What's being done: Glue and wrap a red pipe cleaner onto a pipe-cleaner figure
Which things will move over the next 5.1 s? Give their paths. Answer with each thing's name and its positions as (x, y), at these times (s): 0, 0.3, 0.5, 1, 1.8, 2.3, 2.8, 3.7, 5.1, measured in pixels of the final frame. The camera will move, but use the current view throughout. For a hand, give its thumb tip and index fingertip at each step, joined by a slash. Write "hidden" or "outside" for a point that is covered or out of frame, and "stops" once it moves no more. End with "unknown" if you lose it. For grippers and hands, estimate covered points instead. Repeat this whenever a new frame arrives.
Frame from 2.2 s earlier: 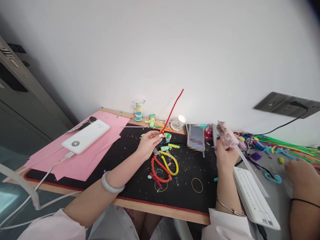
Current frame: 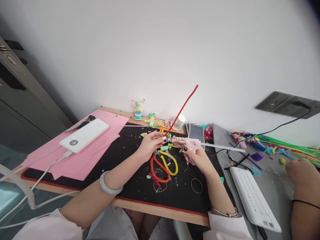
red pipe cleaner with small orange figure: (181, 111) (181, 111) (177, 110) (178, 110) (173, 109) (176, 109) (177, 111) stops
right hand: (184, 148)/(182, 152) (187, 146)/(183, 149) (185, 147)/(183, 147) (183, 148)/(180, 141) (181, 149)/(178, 145) (184, 147)/(181, 142) unknown

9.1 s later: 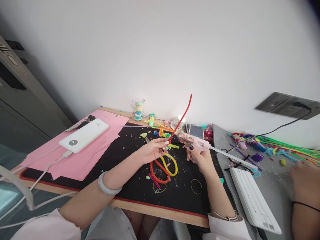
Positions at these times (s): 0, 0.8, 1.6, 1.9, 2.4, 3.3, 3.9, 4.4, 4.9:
red pipe cleaner with small orange figure: (182, 119) (179, 115) (184, 115) (202, 132) (200, 144) (179, 152) (167, 153) (165, 151) (165, 150)
pink hot glue gun: (198, 143) hidden (219, 146) (223, 152) stops
left hand: (169, 144)/(167, 140) (168, 143)/(166, 139) (169, 143)/(167, 140) (173, 150)/(171, 147) (172, 147)/(169, 145) (165, 137)/(164, 133) (165, 138)/(165, 133) (166, 139)/(166, 133) (167, 139)/(167, 133)

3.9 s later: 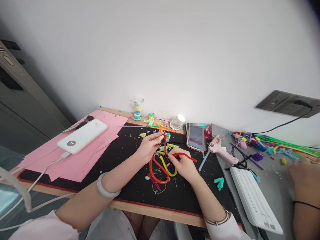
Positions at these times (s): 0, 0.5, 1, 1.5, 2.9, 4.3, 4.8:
red pipe cleaner with small orange figure: (166, 153) (164, 151) (165, 149) (166, 150) (181, 140) (184, 146) (184, 145)
left hand: (164, 138)/(164, 133) (165, 139)/(166, 133) (166, 139)/(167, 133) (169, 141)/(169, 135) (165, 137)/(165, 134) (172, 150)/(168, 154) (171, 147)/(168, 151)
right hand: (169, 154)/(169, 160) (166, 155)/(166, 160) (166, 155)/(166, 160) (165, 155)/(165, 160) (188, 143)/(184, 145) (194, 144)/(190, 147) (194, 144)/(190, 147)

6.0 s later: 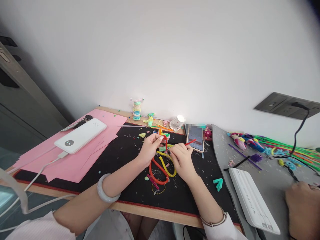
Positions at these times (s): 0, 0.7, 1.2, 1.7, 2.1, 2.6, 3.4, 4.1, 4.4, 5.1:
red pipe cleaner with small orange figure: (167, 147) (165, 144) (165, 143) (163, 145) (161, 150) (168, 152) (168, 153) (167, 154) (167, 154) (166, 151)
left hand: (165, 137)/(163, 141) (167, 138)/(165, 142) (165, 137)/(163, 140) (165, 137)/(163, 141) (167, 138)/(164, 142) (172, 146)/(169, 149) (172, 148)/(170, 151) (173, 149)/(168, 152) (172, 148)/(169, 151) (168, 142)/(168, 145)
right hand: (172, 151)/(168, 154) (166, 152)/(163, 154) (165, 152)/(163, 154) (164, 153)/(161, 153) (177, 146)/(175, 143) (173, 149)/(171, 146) (172, 151)/(171, 148) (172, 152)/(169, 150) (172, 152)/(169, 149) (178, 149)/(174, 141)

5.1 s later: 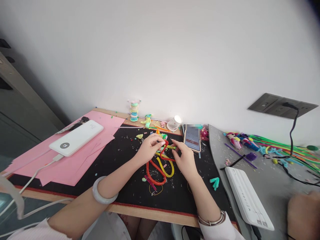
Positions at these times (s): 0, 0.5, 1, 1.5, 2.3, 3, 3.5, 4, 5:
red pipe cleaner with small orange figure: (162, 152) (164, 143) (170, 143) (176, 136) (171, 148) (169, 146) (165, 146) (164, 144) (161, 143)
left hand: (165, 142)/(164, 145) (162, 138)/(162, 140) (163, 139)/(163, 139) (162, 145)/(164, 142) (164, 146)/(170, 147) (164, 144)/(164, 139) stops
right hand: (175, 150)/(171, 141) (168, 153)/(164, 153) (177, 147)/(175, 149) (184, 145)/(181, 147) (179, 149)/(177, 151) (176, 149)/(174, 153) (169, 151)/(167, 154) (166, 151)/(164, 154) (166, 152)/(162, 151)

